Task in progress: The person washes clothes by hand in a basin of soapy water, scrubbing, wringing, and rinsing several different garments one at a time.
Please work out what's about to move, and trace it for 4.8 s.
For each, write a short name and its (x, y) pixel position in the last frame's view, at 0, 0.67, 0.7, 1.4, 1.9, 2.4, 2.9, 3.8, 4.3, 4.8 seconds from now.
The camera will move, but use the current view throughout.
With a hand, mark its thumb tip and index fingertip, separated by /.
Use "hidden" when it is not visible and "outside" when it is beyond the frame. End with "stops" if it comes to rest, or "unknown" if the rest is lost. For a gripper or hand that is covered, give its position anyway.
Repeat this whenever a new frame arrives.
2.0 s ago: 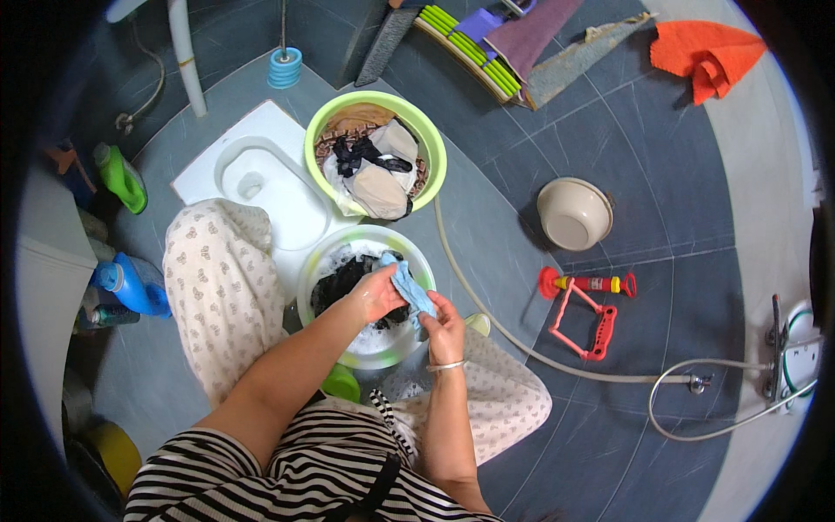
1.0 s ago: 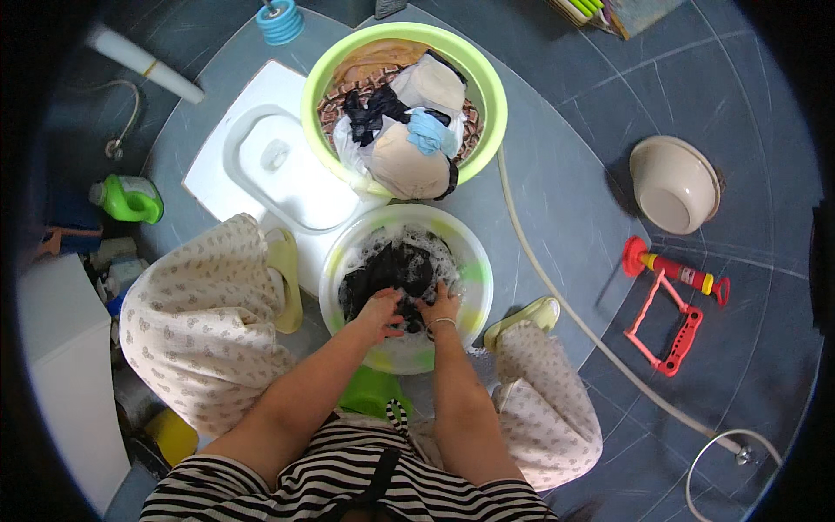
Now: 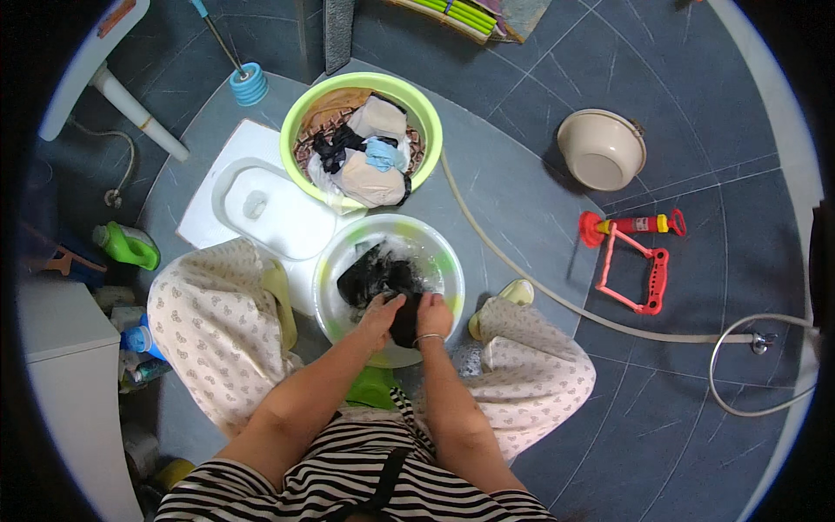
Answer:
black garment: (389, 290) (382, 324) (381, 329) (394, 293) (406, 281) (425, 269) (423, 266) (427, 283) (448, 264) (433, 277)
left hand: (401, 296)/(396, 296) (379, 322)/(378, 290) (380, 321)/(377, 293) (379, 283)/(377, 254) (366, 292)/(361, 265) (411, 311)/(414, 279) (403, 308)/(415, 261) (419, 274)/(420, 260) (449, 269)/(444, 279) (473, 248)/(468, 254)
right hand: (428, 292)/(428, 302) (386, 312)/(396, 304) (387, 312)/(397, 307) (422, 260)/(424, 261) (445, 253)/(445, 255) (469, 282)/(470, 282) (435, 293)/(449, 274) (442, 276)/(448, 270) (423, 292)/(424, 285) (427, 302)/(438, 290)

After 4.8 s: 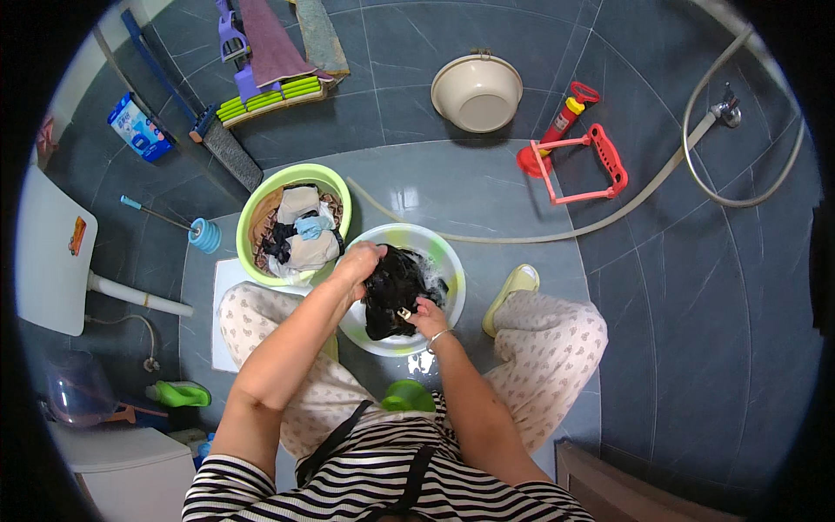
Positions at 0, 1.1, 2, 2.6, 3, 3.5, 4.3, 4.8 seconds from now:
black garment: (393, 290) (396, 243) (412, 275) (390, 266) (405, 255) (407, 273) (370, 198) (306, 178)
left hand: (385, 247)/(388, 254) (399, 273)/(369, 244) (385, 264)/(389, 247) (378, 294)/(385, 284) (393, 299)/(404, 286) (345, 286)/(341, 281) (257, 86)/(256, 89) outside
right hand: (406, 313)/(413, 298) (388, 195)/(398, 180) (452, 261)/(445, 259) (387, 233)/(375, 217) (407, 214)/(395, 193) (457, 278)/(476, 251) (440, 106)/(443, 113) outside

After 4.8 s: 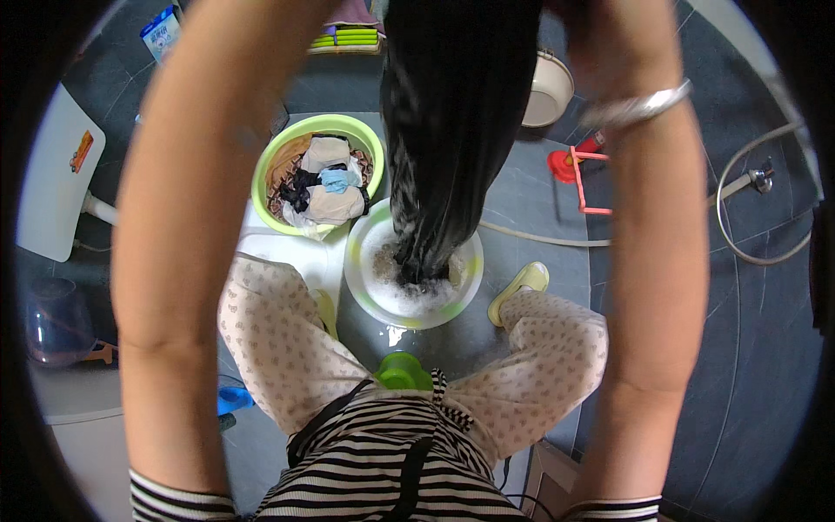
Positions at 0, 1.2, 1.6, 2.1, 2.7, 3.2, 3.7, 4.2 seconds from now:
black garment: (450, 124) (439, 282) (439, 248) (427, 249) (442, 257) (448, 267) (434, 252) (435, 274)
right hand: outside (442, 286)/(452, 291) (457, 241)/(462, 235) (422, 287)/(411, 253) (465, 290)/(461, 287) (487, 246)/(473, 240) (452, 266)/(448, 254) (462, 246)/(475, 239)

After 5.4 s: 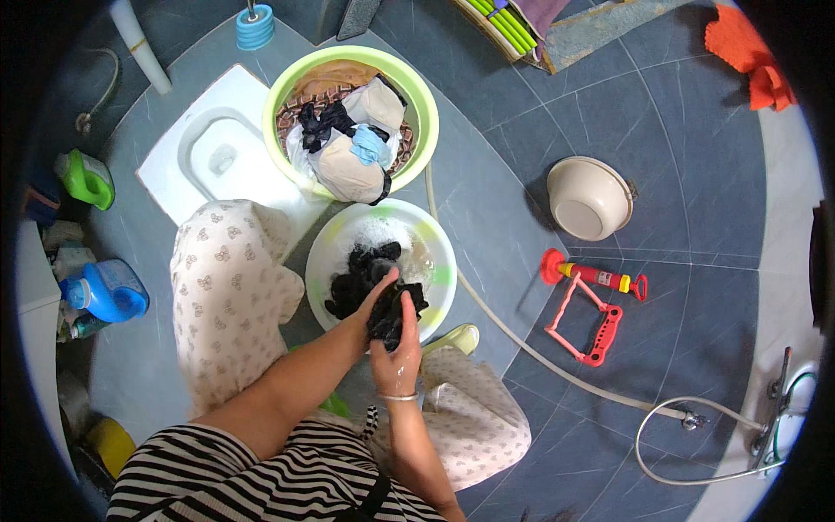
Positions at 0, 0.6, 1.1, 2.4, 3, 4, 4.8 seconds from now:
black garment: (381, 292) (390, 280) (379, 304) (377, 277) (379, 280) (375, 275) (373, 289)
left hand: (395, 269)/(414, 288) (390, 271)/(399, 278) (394, 276)/(412, 298) (393, 283)/(367, 279) (400, 276)/(405, 287) (396, 286)/(383, 284) (404, 278)/(423, 292)
right hand: (382, 339)/(407, 296) (423, 271)/(420, 273) (369, 355)/(381, 342) (405, 276)/(417, 271) (386, 309)/(395, 300) (404, 281)/(410, 264) (398, 329)/(408, 295)

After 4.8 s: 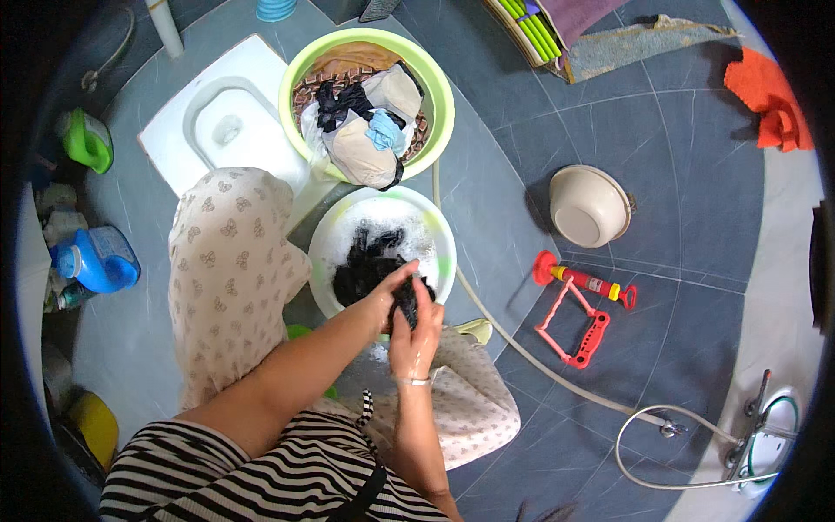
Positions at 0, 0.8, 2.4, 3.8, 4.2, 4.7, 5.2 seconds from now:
black garment: (381, 274) (376, 274) (375, 262) (382, 268) (362, 279) (337, 300) (397, 270)
left hand: (412, 266)/(429, 282) (401, 272)/(404, 293) (388, 254)/(385, 264) (382, 302)/(370, 273) (342, 294)/(371, 267) (338, 278)/(348, 266) (362, 274)/(388, 241)
right hand: (404, 316)/(417, 283) (398, 298)/(430, 282) (403, 264)/(402, 263) (413, 281)/(420, 282) (365, 281)/(379, 273) (354, 281)/(358, 280) (369, 284)/(377, 279)

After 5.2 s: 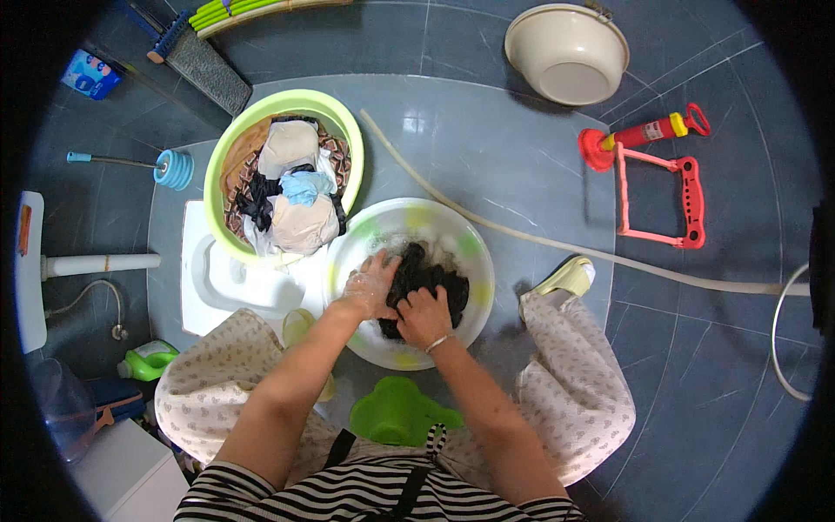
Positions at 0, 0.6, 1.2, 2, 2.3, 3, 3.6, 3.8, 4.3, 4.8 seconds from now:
black garment: (423, 284) (409, 321) (416, 293) (411, 304) (415, 336) (404, 277) (403, 308) (408, 302) (421, 285) (415, 295)
left hand: (393, 313)/(396, 265) (394, 335)/(399, 308) (405, 291)/(408, 259) (402, 324)/(404, 291) (396, 333)/(399, 317) (389, 316)/(389, 274) (395, 333)/(396, 305) (387, 328)/(388, 319) (415, 282)/(417, 277) (411, 347)/(424, 308)
right hand: (403, 317)/(407, 308) (417, 308)/(423, 300) (422, 247)/(427, 246) (418, 311)/(425, 300) (426, 320)/(431, 313) (420, 289)/(435, 268) (415, 317)/(419, 311) (420, 325)/(424, 325) (447, 249)/(445, 252) (431, 309)/(436, 296)

